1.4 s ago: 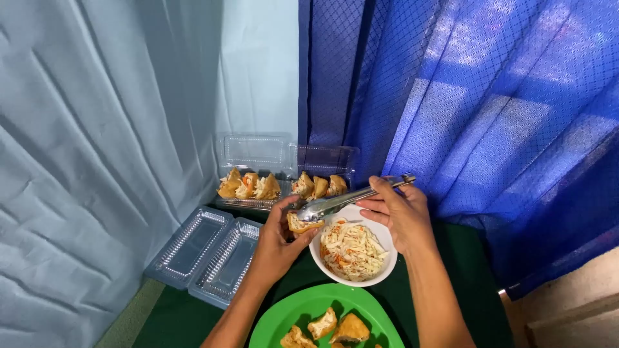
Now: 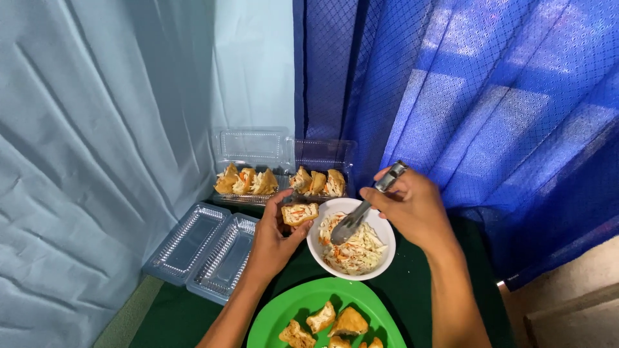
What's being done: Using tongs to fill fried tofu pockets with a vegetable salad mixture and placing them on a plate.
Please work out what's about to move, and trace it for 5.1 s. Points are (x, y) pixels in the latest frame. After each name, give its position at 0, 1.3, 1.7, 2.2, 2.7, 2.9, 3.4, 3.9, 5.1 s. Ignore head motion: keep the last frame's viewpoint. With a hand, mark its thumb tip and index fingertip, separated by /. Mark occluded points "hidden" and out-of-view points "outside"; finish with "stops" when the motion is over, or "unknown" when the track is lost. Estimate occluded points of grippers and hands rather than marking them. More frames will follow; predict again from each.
metal tongs: (368, 204) (371, 183) (370, 199) (365, 207) (387, 184) (373, 185) (379, 187) (372, 181) (344, 188)
right hand: (363, 193)/(376, 182) (383, 169)/(393, 164) (365, 187)/(380, 181) (358, 195)/(371, 188) (393, 165)/(403, 164) (378, 168)/(390, 166) (381, 172)/(394, 167) (380, 166)/(392, 164) (355, 167)/(361, 169)

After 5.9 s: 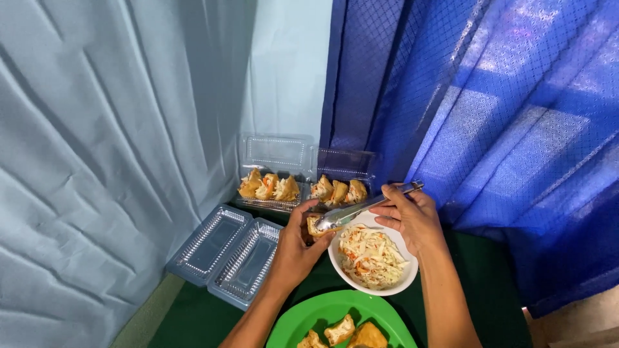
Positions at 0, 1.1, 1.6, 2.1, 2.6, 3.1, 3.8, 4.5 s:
metal tongs: (368, 205) (390, 197) (397, 213) (402, 210) (391, 195) (393, 195) (385, 195) (391, 194)
right hand: (384, 186)/(386, 190) (407, 180)/(409, 181) (397, 196)/(407, 192) (406, 193)/(415, 189) (404, 174)/(412, 176) (409, 176)/(416, 176) (400, 178)/(407, 177) (404, 178)/(412, 178)

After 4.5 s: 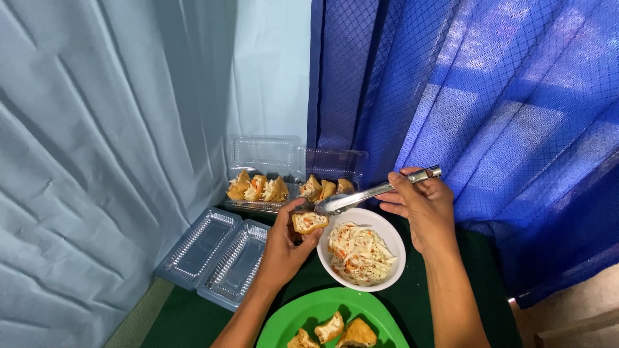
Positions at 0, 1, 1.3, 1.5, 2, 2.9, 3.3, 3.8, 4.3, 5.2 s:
metal tongs: (377, 190) (365, 199) (364, 199) (370, 195) (381, 210) (395, 198) (382, 188) (366, 199) stops
right hand: (389, 175)/(397, 174) (375, 180)/(382, 181) (374, 182)/(381, 183) (386, 174)/(392, 177) (384, 193)/(395, 189) (402, 178)/(412, 175) (393, 172)/(403, 170) (378, 179)/(383, 182) (376, 183)/(381, 185) (377, 180)/(381, 190)

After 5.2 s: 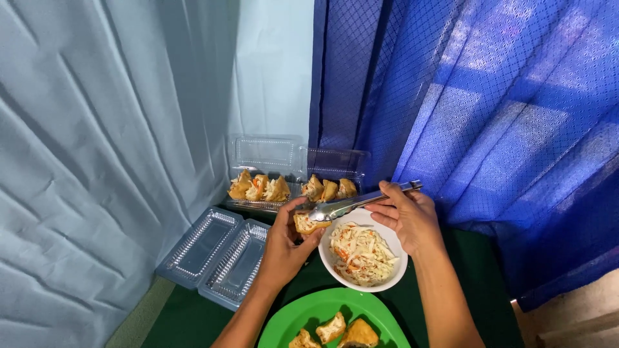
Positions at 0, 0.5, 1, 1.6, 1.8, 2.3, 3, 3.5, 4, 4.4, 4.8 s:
metal tongs: (365, 200) (398, 202) (371, 215) (389, 193) (381, 193) (368, 197) (358, 205) (363, 203) (367, 199) stops
right hand: (379, 180)/(383, 191) (405, 182)/(415, 186) (365, 205)/(377, 197) (394, 181)/(407, 173) (385, 185)/(398, 173) (385, 176)/(390, 182) (373, 187)/(377, 192) (378, 184)/(381, 188) (385, 181)/(388, 188) (386, 181)/(389, 186) (382, 181)/(388, 183)

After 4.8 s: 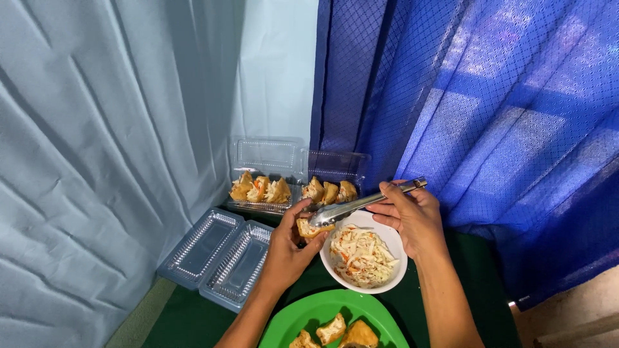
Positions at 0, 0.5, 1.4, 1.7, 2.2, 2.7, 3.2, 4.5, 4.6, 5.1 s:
metal tongs: (368, 201) (373, 195) (372, 200) (373, 199) (372, 198) (383, 193) (380, 192) (359, 205) (358, 206) (373, 202)
right hand: (382, 183)/(388, 185) (391, 179)/(395, 183) (383, 183)/(392, 182) (381, 184)/(390, 180) (378, 183)/(388, 179) (399, 175)/(408, 175) (395, 177)/(404, 175) (374, 186)/(376, 191) (373, 187)/(375, 190) (387, 185)/(389, 190)

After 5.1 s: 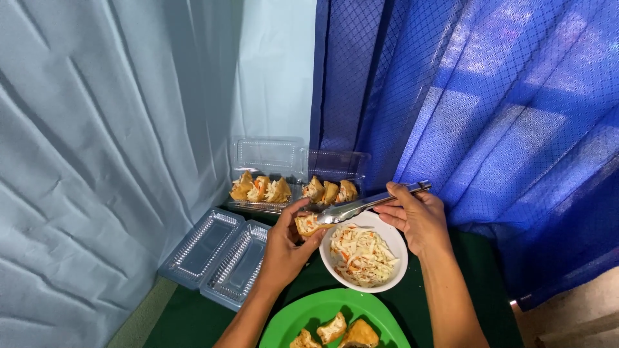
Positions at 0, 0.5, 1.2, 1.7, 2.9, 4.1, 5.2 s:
metal tongs: (373, 201) (403, 192) (380, 241) (406, 240) (384, 241) stops
fried tofu pocket: (310, 225) (310, 221) (306, 227) (296, 236) (253, 254) (257, 240) (260, 233)
left hand: (322, 231)/(309, 198) (320, 232)/(302, 199) (312, 240)/(298, 204) (301, 252)/(287, 211) (259, 274)/(252, 225) (249, 245)/(253, 234) (255, 233)/(254, 212)
right hand: (387, 184)/(390, 189) (422, 172)/(425, 186) (399, 228)/(420, 225) (446, 228)/(456, 225) (265, 254)/(269, 244) (270, 240)/(272, 234) (262, 245)/(265, 231)

